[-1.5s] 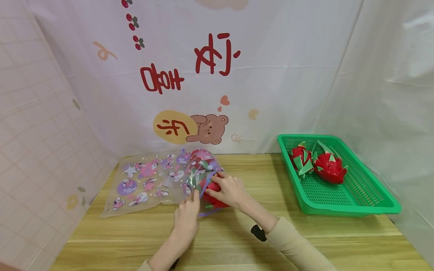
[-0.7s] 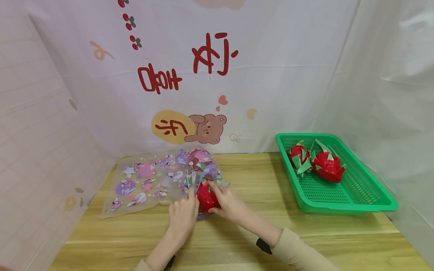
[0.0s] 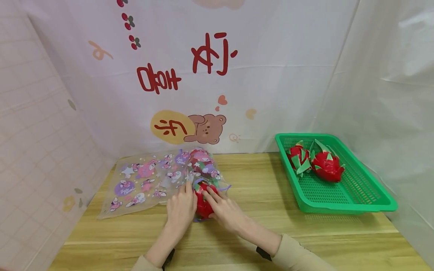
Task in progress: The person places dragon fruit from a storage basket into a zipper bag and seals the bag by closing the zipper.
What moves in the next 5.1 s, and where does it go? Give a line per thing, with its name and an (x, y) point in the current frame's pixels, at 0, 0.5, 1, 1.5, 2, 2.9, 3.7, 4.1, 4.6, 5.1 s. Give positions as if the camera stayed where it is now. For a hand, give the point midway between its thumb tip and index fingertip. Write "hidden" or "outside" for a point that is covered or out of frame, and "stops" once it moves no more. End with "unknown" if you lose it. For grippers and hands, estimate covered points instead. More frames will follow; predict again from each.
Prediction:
red dragon fruit: (205, 201) (204, 202) (204, 202) (204, 203) (204, 202) (200, 199) (195, 198) stops
left hand: (193, 188) (199, 174) (198, 173) (201, 171) (188, 197) (183, 212) stops
right hand: (206, 205) (205, 205) (206, 206) (205, 206) (205, 210) (202, 204) (199, 203) stops

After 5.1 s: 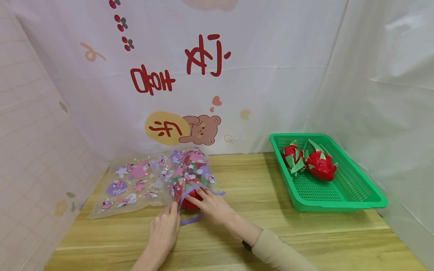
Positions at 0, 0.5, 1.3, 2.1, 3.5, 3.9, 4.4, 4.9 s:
printed zipper bag: (190, 178) (189, 178) (190, 180) (192, 178) (200, 182) (202, 186) (206, 187) (212, 185)
red dragon fruit: (191, 196) (192, 196) (194, 196) (196, 190) (193, 186) (193, 190) (195, 193) (192, 186)
red dragon fruit: (194, 161) (194, 161) (194, 161) (194, 160) (211, 176) (211, 178) (214, 180) (215, 183)
left hand: (176, 213) (173, 214) (169, 214) (164, 207) (158, 183) (160, 189) (170, 194) (169, 199)
right hand: (193, 202) (197, 201) (215, 194) (225, 183) (244, 159) (249, 165) (239, 174) (172, 198)

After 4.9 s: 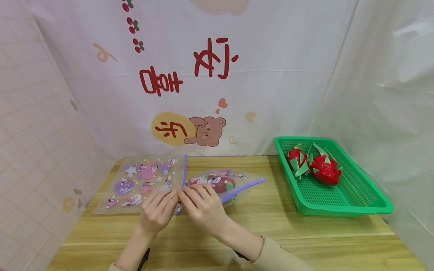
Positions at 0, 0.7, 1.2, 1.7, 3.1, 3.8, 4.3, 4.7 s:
printed zipper bag: (218, 185) (222, 185) (212, 188) (212, 188) (220, 202) (225, 200) (226, 193) (226, 177)
red dragon fruit: (199, 185) (194, 193) (200, 193) (201, 193) (211, 214) (216, 213) (221, 206) (223, 189)
red dragon fruit: (221, 183) (221, 180) (220, 178) (220, 180) (223, 186) (225, 186) (226, 180) (225, 166)
left hand: (177, 198) (175, 193) (168, 196) (169, 198) (191, 224) (226, 238) (234, 222) (236, 200)
right hand: (179, 196) (191, 189) (217, 184) (244, 178) (267, 195) (292, 180) (295, 182) (295, 183)

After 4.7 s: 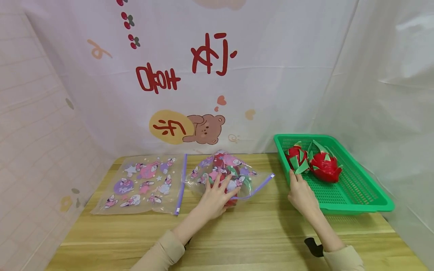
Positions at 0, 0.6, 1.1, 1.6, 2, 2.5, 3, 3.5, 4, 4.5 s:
printed zipper bag: (225, 176) (221, 163) (220, 162) (217, 163) (215, 162) (214, 164) (207, 166) (192, 167) (185, 169) (186, 170)
red dragon fruit: (222, 188) (222, 174) (219, 173) (213, 172) (210, 172) (204, 169) (195, 170) (180, 172) (173, 174) (173, 174)
red dragon fruit: (224, 165) (219, 155) (219, 154) (217, 154) (217, 154) (221, 156) (214, 156) (200, 156) (194, 156) (195, 156)
left hand: (235, 199) (234, 183) (227, 182) (219, 181) (218, 182) (214, 183) (205, 183) (191, 184) (183, 187) (187, 188)

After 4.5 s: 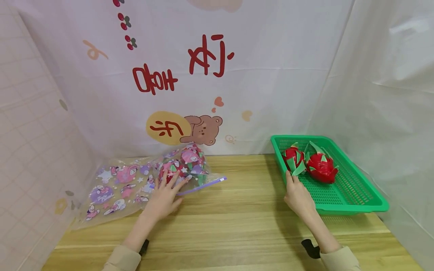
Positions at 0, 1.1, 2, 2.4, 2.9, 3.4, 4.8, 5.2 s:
printed zipper bag: (119, 190) (119, 189) (136, 158) (184, 165) (202, 171) (206, 169) (231, 173) (238, 172)
left hand: (184, 189) (139, 195) (125, 166) (172, 172) (197, 179) (199, 175) (218, 188) (226, 187)
right hand: (291, 183) (291, 182) (291, 182) (291, 182) (290, 180) (264, 181) (260, 189) (256, 189)

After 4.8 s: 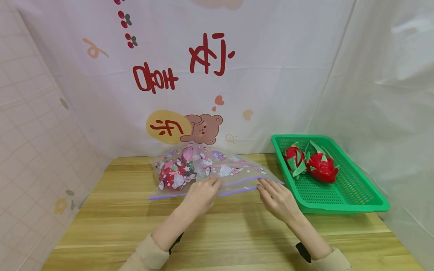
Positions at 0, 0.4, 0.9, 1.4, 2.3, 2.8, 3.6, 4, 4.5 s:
printed zipper bag: (232, 172) (239, 172) (244, 175) (247, 178) (249, 180) stops
left hand: (218, 187) (227, 187) (230, 187) (229, 167) (236, 174) (236, 170) (236, 173) stops
right hand: (261, 188) (257, 189) (256, 197) (252, 206) (258, 209) (259, 211) (322, 140) (323, 157) (319, 162)

